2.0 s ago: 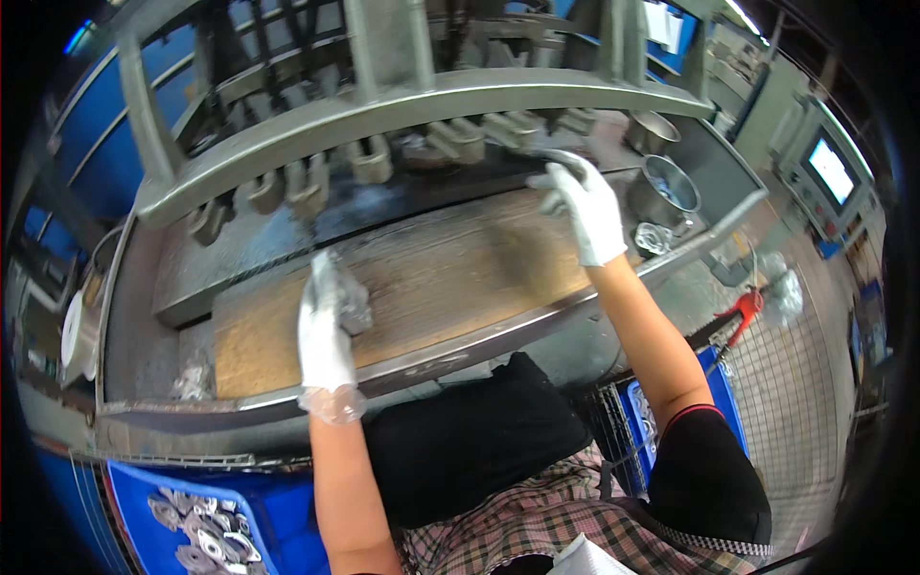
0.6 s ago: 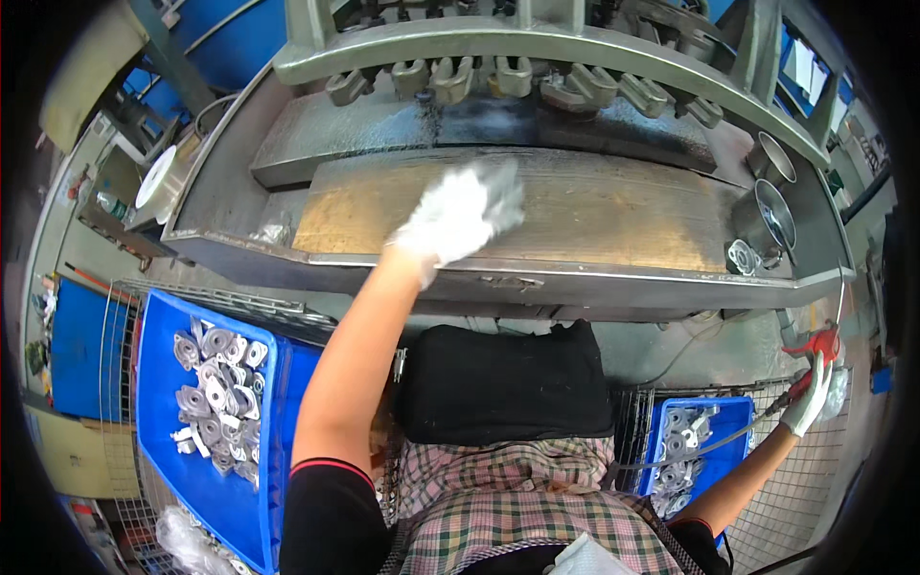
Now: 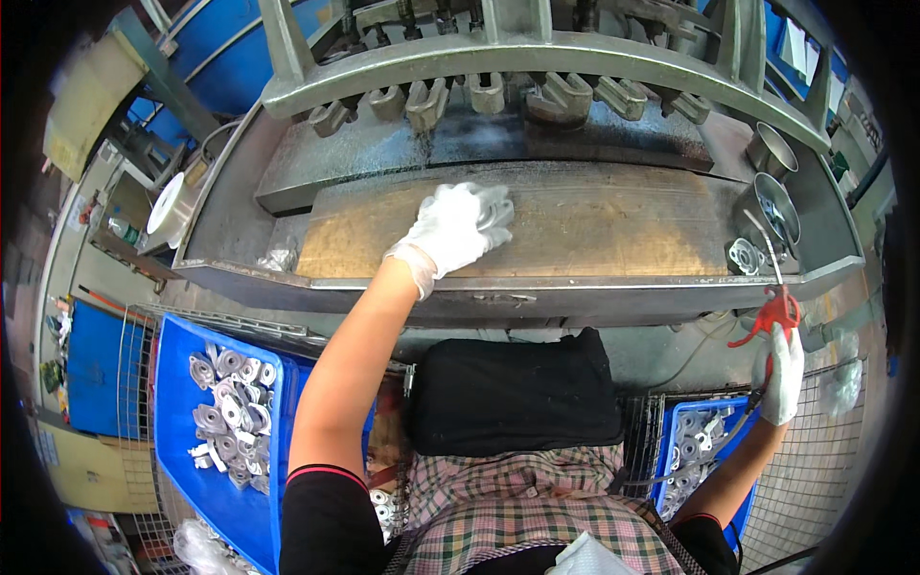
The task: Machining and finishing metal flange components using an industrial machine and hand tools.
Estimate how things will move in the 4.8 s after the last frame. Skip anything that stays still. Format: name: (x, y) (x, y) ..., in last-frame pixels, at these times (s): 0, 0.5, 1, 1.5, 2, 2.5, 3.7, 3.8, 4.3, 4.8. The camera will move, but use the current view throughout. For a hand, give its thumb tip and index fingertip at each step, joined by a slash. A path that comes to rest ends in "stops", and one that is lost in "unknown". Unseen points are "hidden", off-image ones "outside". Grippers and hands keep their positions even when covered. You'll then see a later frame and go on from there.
silver metal flange: (493, 211) (458, 362) (451, 367) stops
red air blow gun: (778, 313) (624, 351) (496, 388) (473, 386) (480, 383) (483, 381) (460, 357) (459, 357) (474, 354) (475, 356)
left hand: (501, 235)/(495, 187) (423, 342)/(464, 337) (421, 359)/(448, 350) stops
right hand: (779, 326)/(777, 306) (628, 367)/(627, 331) (504, 397)/(514, 383) (482, 394)/(498, 382) (492, 392)/(506, 381) (493, 390)/(507, 378) (470, 365)/(485, 356) (469, 365)/(484, 356) (481, 363)/(497, 352) (483, 365)/(497, 356)

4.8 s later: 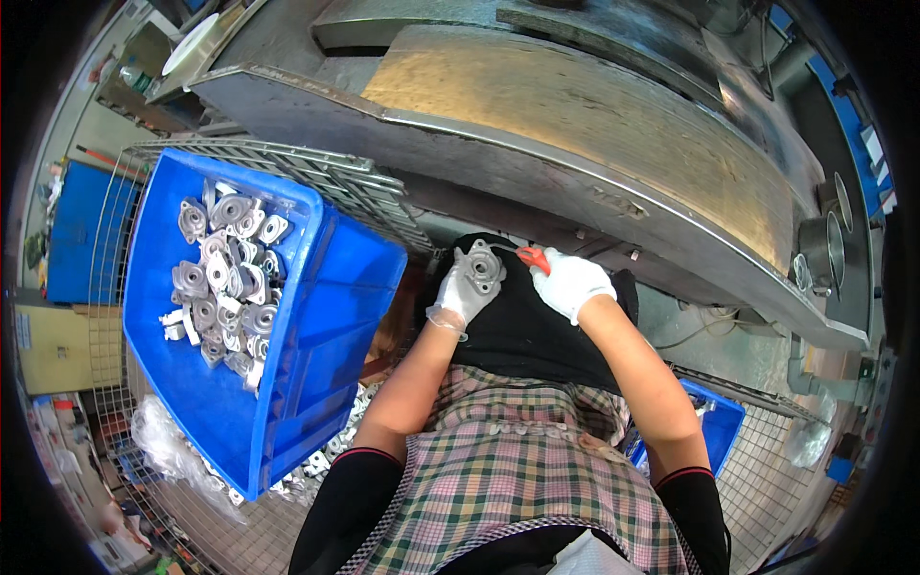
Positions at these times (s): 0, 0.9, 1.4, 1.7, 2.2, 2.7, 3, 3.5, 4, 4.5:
silver metal flange: (482, 267) (592, 285) (665, 344) (693, 407) hidden hidden hidden hidden hidden hidden
silver metal flange: (689, 43) (689, 43) (689, 43) (689, 43) (689, 43) (689, 43) outside outside (603, 116) (603, 116)
silver metal flange: hidden hidden hidden hidden hidden hidden hidden hidden (213, 272) (236, 90)
red air blow gun: (532, 257) (825, 395) (802, 403) stops
left hand: (454, 250)/(485, 247) (571, 248)/(608, 264) (668, 333)/(672, 314) (669, 343)/(659, 323) (691, 328)/(695, 284) (285, 186)/(308, 163) (237, 250)/(238, 242) (245, 291)/(256, 257) (235, 309)/(219, 297) (246, 120)/(235, 107)
right hand: (536, 271)/(549, 266) (817, 384)/(822, 390) (676, 375)/(699, 331) (702, 409)/(708, 392) (751, 355)/(755, 340) (629, 68)/(623, 54) outside (595, 2)/outside (678, 177)/(671, 152) (812, 397)/(820, 410)

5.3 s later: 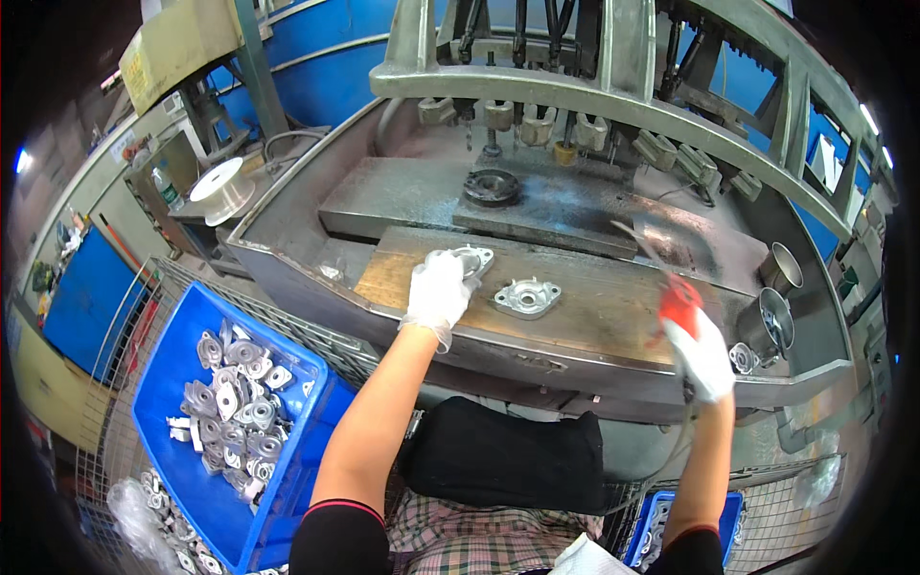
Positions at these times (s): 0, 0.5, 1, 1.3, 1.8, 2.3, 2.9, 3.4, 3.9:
silver metal flange: (528, 298) (528, 298) (528, 298) (528, 298) (528, 298) (528, 298) (530, 276) (498, 361) (450, 415)
silver metal flange: (467, 262) (468, 263) (473, 246) (493, 187) stops
red air blow gun: (678, 302) (522, 237) (647, 276) (707, 326) (703, 332) (705, 324) (693, 318) (692, 317) (568, 380)
left hand: (479, 281)/(469, 264) (474, 283)/(463, 274) (462, 262)/(457, 259) (474, 198)/(472, 193) (468, 184)/(471, 183) (513, 237)/(505, 219) (534, 304)/(531, 262) (443, 338)/(507, 322) (439, 397)/(438, 405)
right hand: (669, 327)/(667, 305) (539, 255)/(542, 253) (642, 293)/(647, 281) (689, 336)/(687, 334) (685, 344)/(687, 338) (689, 335)/(687, 337) (675, 331)/(671, 334) (675, 328)/(672, 326) (573, 416)/(570, 417)

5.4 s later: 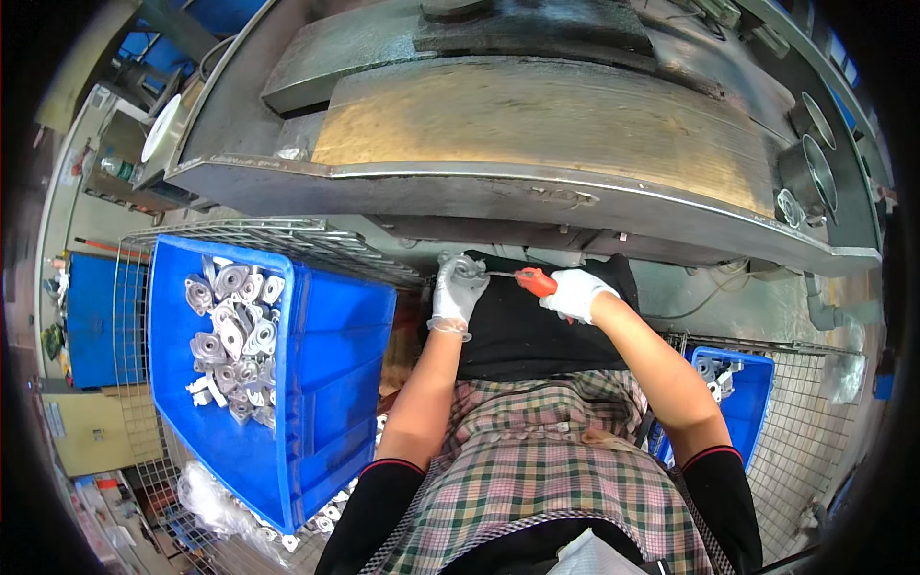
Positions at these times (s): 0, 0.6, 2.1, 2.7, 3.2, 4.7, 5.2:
silver metal flange: (467, 270) (469, 270) (471, 271) (471, 270) (475, 271) (468, 270) (482, 287)
red air blow gun: (535, 282) (536, 276) (515, 264) (519, 257) (513, 266) (537, 282) (582, 285)
left hand: (455, 259)/(458, 260) (454, 260)/(461, 255) (453, 258)/(466, 255) (454, 254)/(469, 257) (453, 259)/(466, 254) (449, 259)/(463, 255) (472, 272)/(489, 254)
right hand: (543, 305)/(553, 302) (545, 298)/(557, 300) (516, 285)/(533, 297) (518, 278)/(535, 292) (518, 286)/(533, 294) (544, 303)/(552, 300) (581, 310)/(594, 298)

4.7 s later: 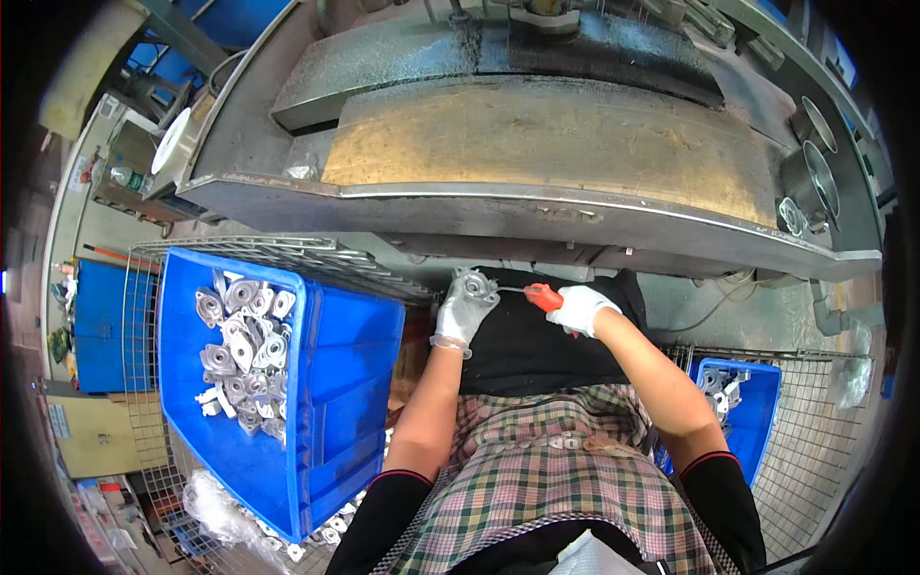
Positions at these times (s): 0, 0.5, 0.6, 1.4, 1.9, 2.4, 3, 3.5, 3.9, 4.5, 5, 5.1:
silver metal flange: (476, 286) (489, 303) (502, 298) (494, 94) (509, 133) (512, 136) (521, 133) (523, 132) (527, 132) (532, 130) stops
red air blow gun: (543, 298) (588, 301) (647, 293) (836, 342) (828, 348) stops
small dark-handled brush: hidden (822, 199) (822, 199) (822, 199) (822, 199) (839, 197) (838, 232) (740, 29) (720, 20) (666, 16) (632, 35) (610, 19)
left hand: (457, 275)/(470, 271) (479, 289)/(496, 271) (495, 305)/(511, 262) (507, 109)/(497, 62) (519, 150)/(513, 106) (524, 153)/(514, 109) (531, 149)/(519, 106) (539, 151)/(523, 109) (542, 149)/(527, 107) stops
right hand: (551, 318)/(559, 316) (586, 325)/(599, 313) (633, 317)/(636, 301) (836, 320)/(853, 323) (844, 213)/(844, 208) (854, 212)/(853, 206) (858, 258)/(856, 251) (744, 22)/(735, 21) (754, 34)/(745, 26) (685, 23)/(685, 22) (645, 33)/(645, 33) (617, 20)/(616, 23)

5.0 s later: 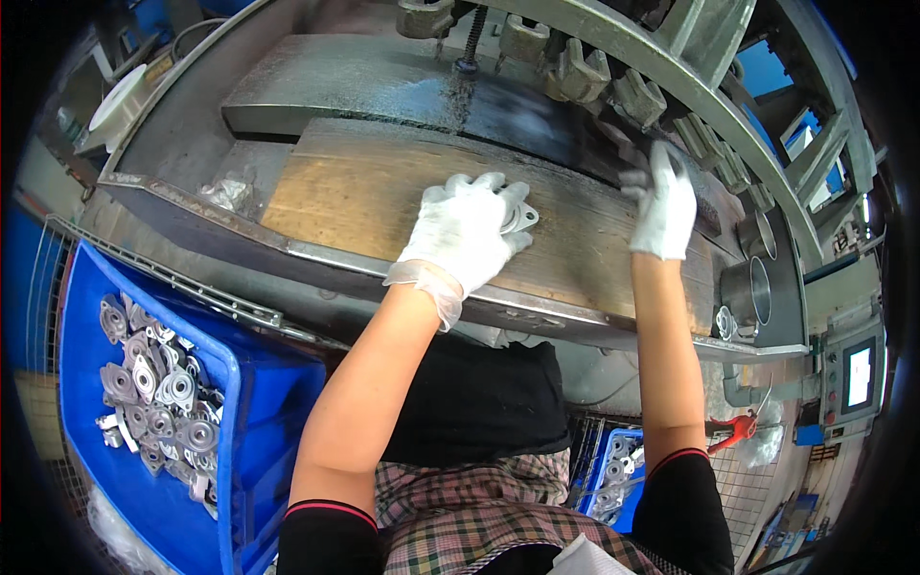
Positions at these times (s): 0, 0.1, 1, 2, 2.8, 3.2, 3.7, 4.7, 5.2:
silver metal flange: (515, 217) (515, 216) (507, 218) (492, 213) (585, 197) (537, 219) (534, 219) (407, 356) (402, 352)
red air blow gun: (742, 427) (742, 427) (742, 427) (742, 427) (742, 427) (742, 427) (733, 423) (662, 385) (470, 383)
small dark-handled brush: (632, 137) (614, 113) (472, 79) (750, 314) (747, 304) (747, 304) (747, 304) hidden hidden
left hand: (522, 237)/(515, 187) (522, 237)/(515, 189) (523, 236)/(510, 198) (506, 239)/(503, 183) (594, 226)/(597, 164) (545, 247)/(545, 196) (538, 243)/(540, 195) (385, 336)/(412, 342) (379, 338)/(400, 333)
right hand: (655, 147)/(650, 142) (629, 122)/(622, 122) (486, 82)/(498, 76) (768, 317)/(768, 317) (782, 368)/(781, 356) (773, 407)/(780, 398) (749, 420)/(751, 417) (664, 394)/(652, 391) (476, 402)/(489, 390)

